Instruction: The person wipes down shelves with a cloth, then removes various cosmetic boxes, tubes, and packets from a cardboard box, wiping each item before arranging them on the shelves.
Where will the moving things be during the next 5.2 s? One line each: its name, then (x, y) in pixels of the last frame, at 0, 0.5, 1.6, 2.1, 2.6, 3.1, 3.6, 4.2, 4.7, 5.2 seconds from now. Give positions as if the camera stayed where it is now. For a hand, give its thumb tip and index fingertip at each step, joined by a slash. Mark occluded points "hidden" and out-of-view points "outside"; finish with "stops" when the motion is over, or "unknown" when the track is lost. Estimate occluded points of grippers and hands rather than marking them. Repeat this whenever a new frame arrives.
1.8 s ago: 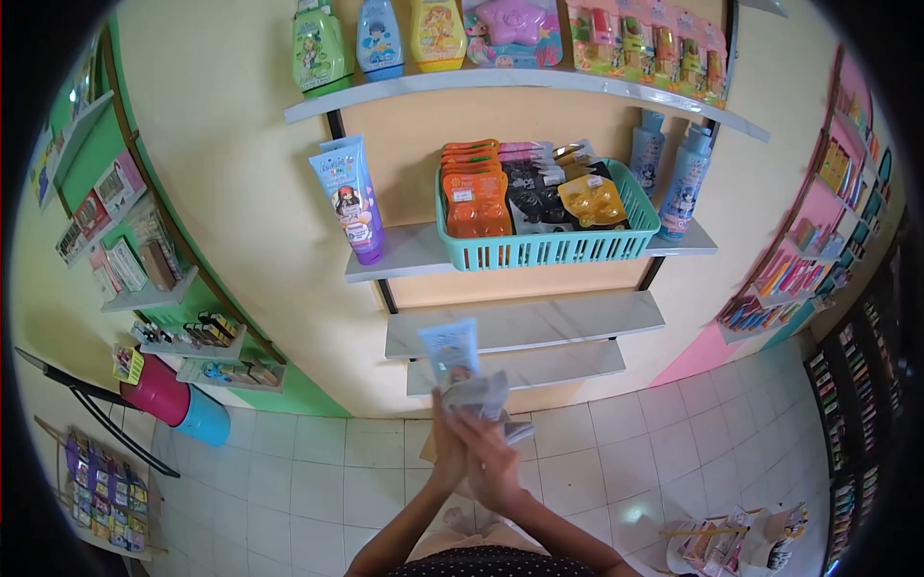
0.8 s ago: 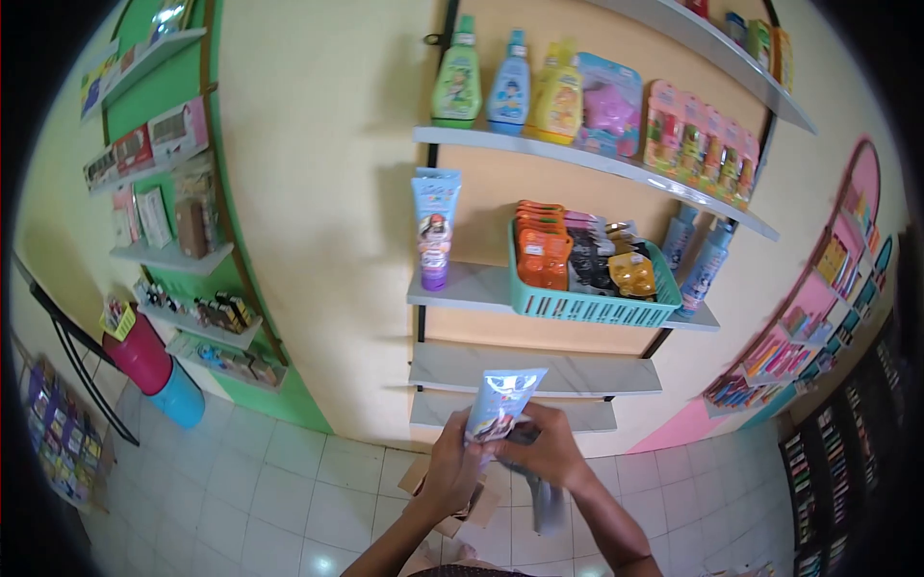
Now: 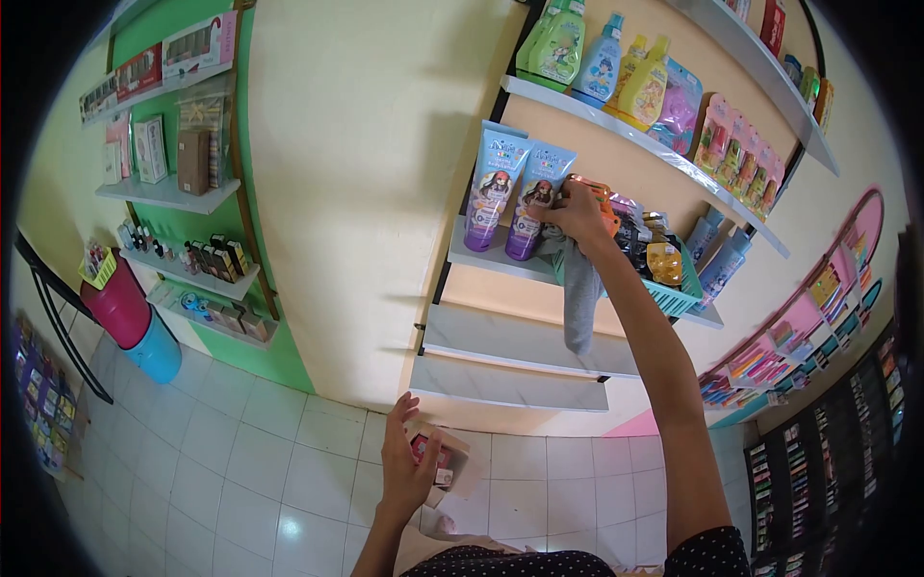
gray cloth: (579, 286) (577, 292) (652, 355) (655, 426) (660, 464) (612, 432) (601, 401) (615, 459) (627, 472) (694, 370)
teal plastic basket: (650, 284) (650, 284) (626, 279) stops
orange blister packet: (592, 235) (592, 235) (592, 235) (601, 235) (619, 240) (591, 476) (547, 456) (628, 241) (592, 233) (599, 236)
left hand: (437, 435)/(408, 397) (438, 435)/(411, 394) (592, 255)/(558, 263) (599, 255)/(604, 210) (630, 257)/(642, 244) (587, 438)/(580, 405) (543, 427)/(566, 375) (671, 242)/(637, 208) (623, 225)/(604, 195) (621, 269)/(619, 231)
right hand: (526, 215)/(544, 197) (549, 219)/(563, 192) (688, 287)/(673, 287) (695, 379)/(680, 368) (689, 463)/(685, 423) (616, 458)/(603, 415) (575, 449)/(577, 414) (629, 454)/(630, 430) (640, 468)/(643, 445) (721, 325)/(713, 318)

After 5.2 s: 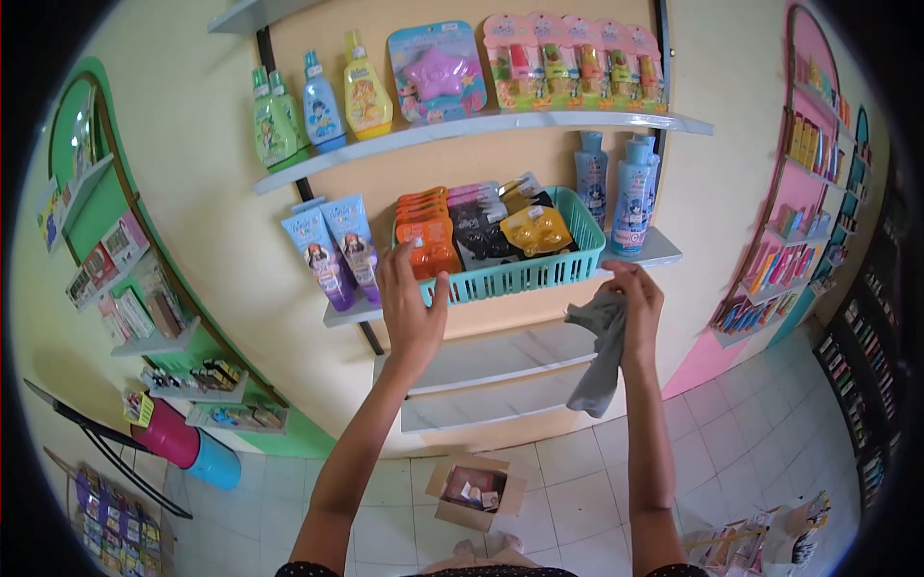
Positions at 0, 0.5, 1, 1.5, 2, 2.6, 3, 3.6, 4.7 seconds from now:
gray cloth: (603, 343) (583, 472) (585, 461) (566, 446) (609, 474) (596, 473) (571, 462) (541, 451) (574, 356)
yellow and black blister packet: (536, 231) (553, 225) (556, 431) (523, 235) (551, 228) (548, 223) (541, 225) stops
left hand: (443, 274)/(412, 242) (554, 236)/(540, 199) (554, 429)/(558, 392) (521, 231)/(499, 202) (550, 230)/(538, 197) (556, 238)/(553, 182) (578, 447)/(585, 403) (522, 450)/(527, 429) (502, 448)/(484, 430)
right hand: (619, 271)/(608, 267) (613, 447)/(588, 438) (600, 414)/(578, 384) (588, 434)/(584, 403) (629, 464)/(628, 437) (623, 461)/(614, 435) (592, 438)/(590, 407) (534, 458)/(535, 413) (535, 358)/(538, 347)

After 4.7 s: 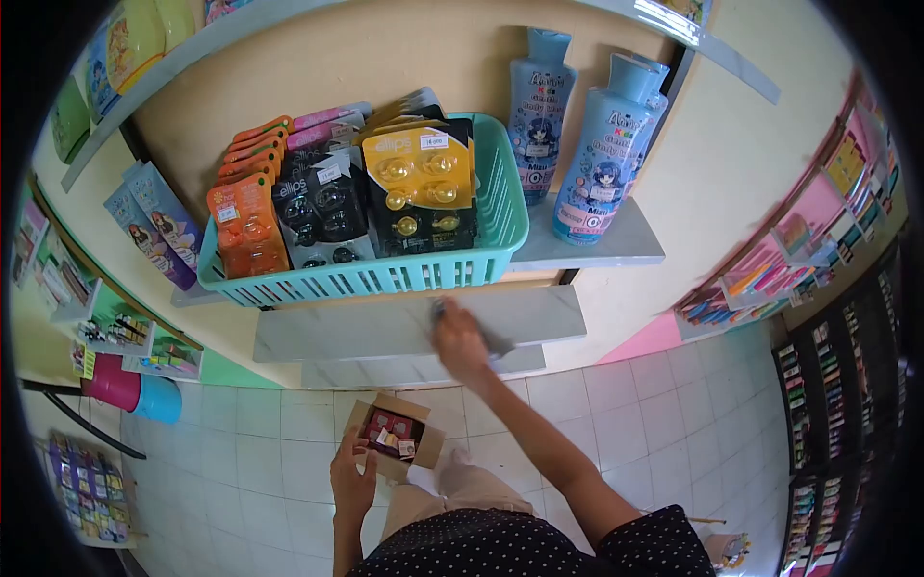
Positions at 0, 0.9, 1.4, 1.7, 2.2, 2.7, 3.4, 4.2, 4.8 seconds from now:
gray cloth: (488, 340) (567, 425) (621, 422) (630, 375) (611, 372) (642, 403) (631, 179) (672, 392) (557, 368)
blue shampoo bottle: (602, 153) (602, 153) (617, 339) (591, 388) (569, 376) (613, 145) (580, 133) (577, 151) (577, 151)
blue shampoo bottle: (645, 133) (645, 133) (645, 133) (645, 133) (645, 133) (645, 133) (635, 118) (687, 332) (553, 379)
left hand: (374, 455)/(357, 429) (639, 201)/(607, 140) (623, 398)/(593, 308) (589, 449)/(571, 353) (565, 432)/(536, 348) (637, 208)/(623, 148) (604, 194)/(581, 134) (662, 410)/(647, 320) (552, 385)/(541, 337)
right hand: (435, 336)/(443, 322) (589, 396)/(571, 397) (637, 428)/(638, 388) (631, 403)/(613, 358) (600, 398)/(597, 346) (688, 380)/(670, 365) (608, 165)/(663, 146) (632, 405)/(662, 337) (558, 397)/(570, 314)

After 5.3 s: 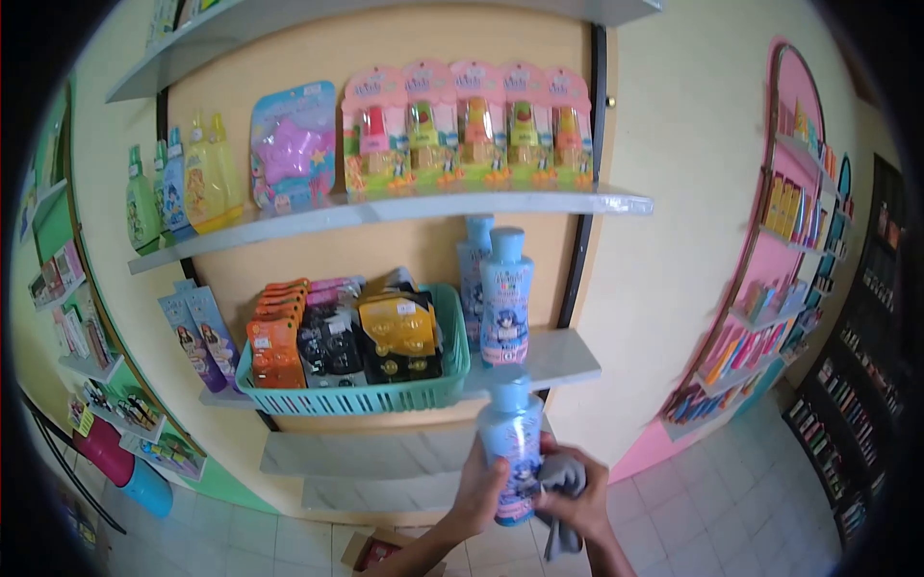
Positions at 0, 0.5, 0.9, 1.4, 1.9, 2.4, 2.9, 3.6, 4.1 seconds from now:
gray cloth: (560, 490) (598, 356) (589, 352) (640, 369) outside (384, 570) outside outside outside
blue shampoo bottle: (513, 450) (586, 290) (559, 274) hidden hidden hidden hidden (514, 320) (514, 320)
white tube with teal cap: hidden hidden hidden hidden hidden (388, 570) outside (331, 560) (381, 433)
left hand: (500, 459)/(520, 422) (533, 472)/(514, 414) (444, 520)/(428, 487) outside outside outside outside (307, 549)/(325, 549) (361, 413)/(373, 411)
right hand: (531, 493)/(545, 456) (571, 331)/(586, 311) (564, 318)/(568, 307) (634, 316)/(639, 307) outside (383, 561)/(381, 561) outside outside/(326, 554) outside/(424, 568)

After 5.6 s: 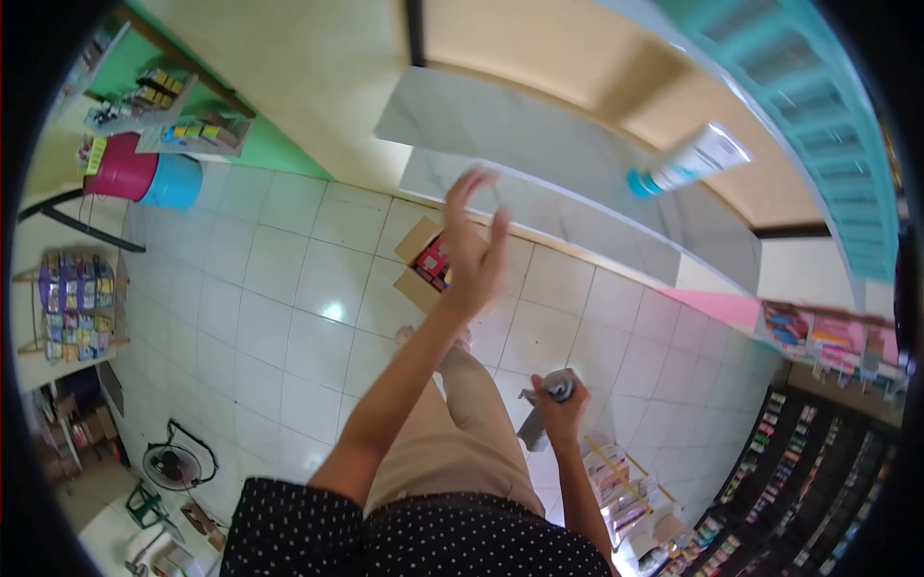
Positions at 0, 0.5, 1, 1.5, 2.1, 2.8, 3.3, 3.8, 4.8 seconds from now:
gray cloth: (546, 404) (446, 285) (468, 290) (473, 445) (581, 484) (741, 284) (740, 288) (554, 372) (464, 298)
orange, white and blue carton: hidden (437, 272) (421, 288) (372, 455) (638, 485) (765, 241) stops
left hand: (503, 211)/(474, 172) (407, 372)/(399, 359) (389, 390)/(380, 379) (394, 404)/(421, 369) (623, 447)/(631, 403) (478, 366)/(461, 304) (428, 355)/(403, 305) (379, 384)/(354, 360) (410, 368)/(400, 354)
right hand: (539, 381)/(547, 380) (451, 288)/(449, 272) (456, 301)/(452, 278) (451, 431)/(483, 366) (567, 457)/(618, 415) (744, 254)/(748, 237) (743, 258)/(748, 242) (538, 358)/(542, 339) (456, 304)/(460, 289)

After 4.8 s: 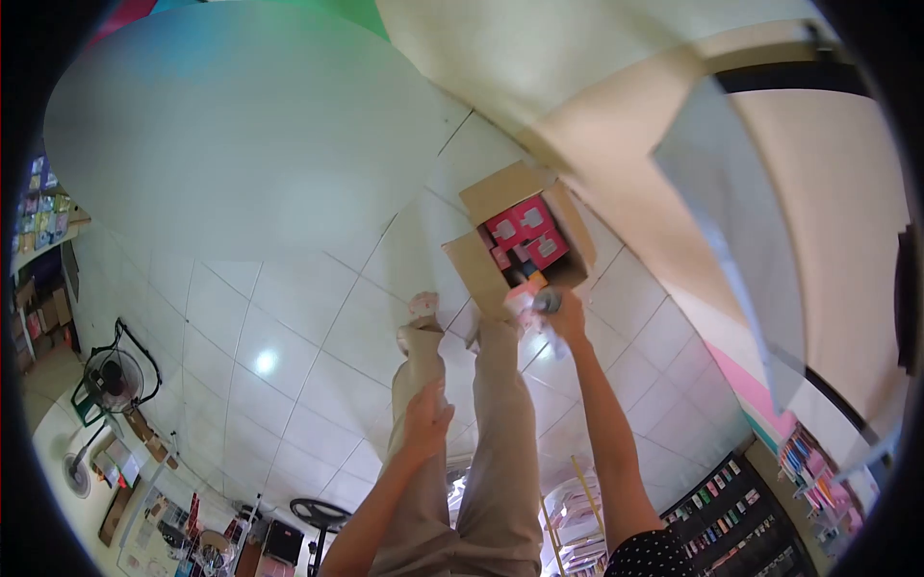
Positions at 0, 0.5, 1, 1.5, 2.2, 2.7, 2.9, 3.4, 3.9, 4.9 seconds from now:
gray cloth: (549, 310) outside outside outside (592, 464) (514, 268) (506, 266) (505, 266) (525, 294) hidden
small pink and white box: (524, 303) outside hidden hidden hidden hidden hidden hidden hidden hidden
left hand: (453, 410)/(441, 382) outside unknown

